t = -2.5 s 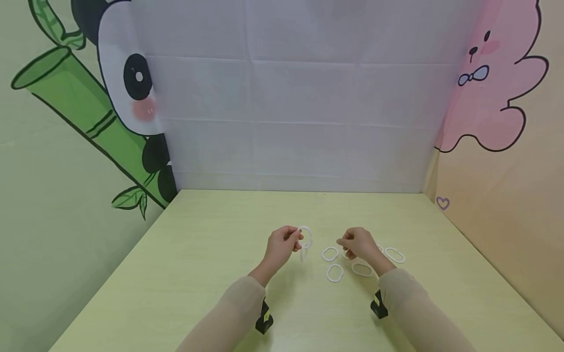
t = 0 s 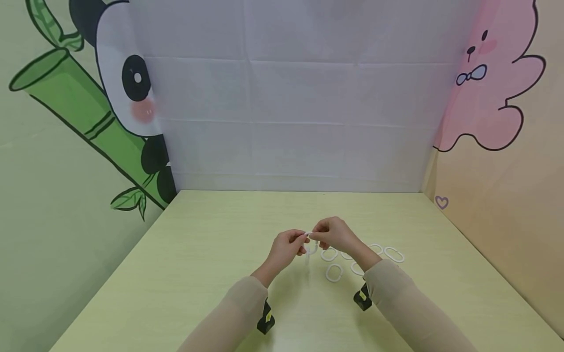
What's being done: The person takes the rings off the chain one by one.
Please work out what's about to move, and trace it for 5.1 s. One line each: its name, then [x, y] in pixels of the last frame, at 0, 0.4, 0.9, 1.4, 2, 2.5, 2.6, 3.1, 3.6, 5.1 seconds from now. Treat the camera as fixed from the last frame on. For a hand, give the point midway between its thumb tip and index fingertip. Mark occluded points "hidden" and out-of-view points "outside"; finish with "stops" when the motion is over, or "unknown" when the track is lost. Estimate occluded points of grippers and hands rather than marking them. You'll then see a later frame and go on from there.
white plastic ring: [309, 242] [310, 239] [311, 235] [311, 229] [310, 229] [310, 229] [310, 229] [311, 229] [311, 229] [320, 222]
white plastic ring: [308, 258] [308, 257] [307, 249] [305, 243] [305, 240] [305, 240] [305, 240] [306, 240] [306, 240] [301, 241]
right hand: [303, 236] [304, 233] [305, 229] [308, 225] [308, 230] [308, 231] [308, 231] [309, 232] [309, 230] [317, 225]

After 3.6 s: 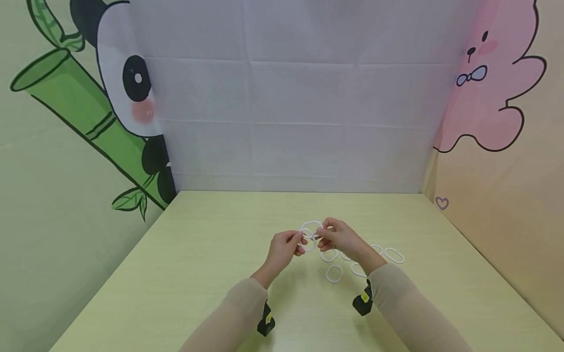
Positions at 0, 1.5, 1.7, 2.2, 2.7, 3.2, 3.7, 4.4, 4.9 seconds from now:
white plastic ring: [312, 230] [321, 222] [325, 222] [331, 226] [335, 231] [335, 235] [337, 238] [338, 240] [336, 247]
white plastic ring: [308, 241] [302, 242] [302, 242] [302, 242] [302, 243] [302, 243] [302, 243] [301, 243] [297, 251]
left hand: [297, 234] [293, 236] [293, 236] [293, 237] [292, 237] [292, 237] [293, 237] [292, 238] [289, 245]
right hand: [311, 231] [318, 225] [323, 225] [329, 226] [332, 231] [333, 236] [334, 238] [334, 238] [330, 246]

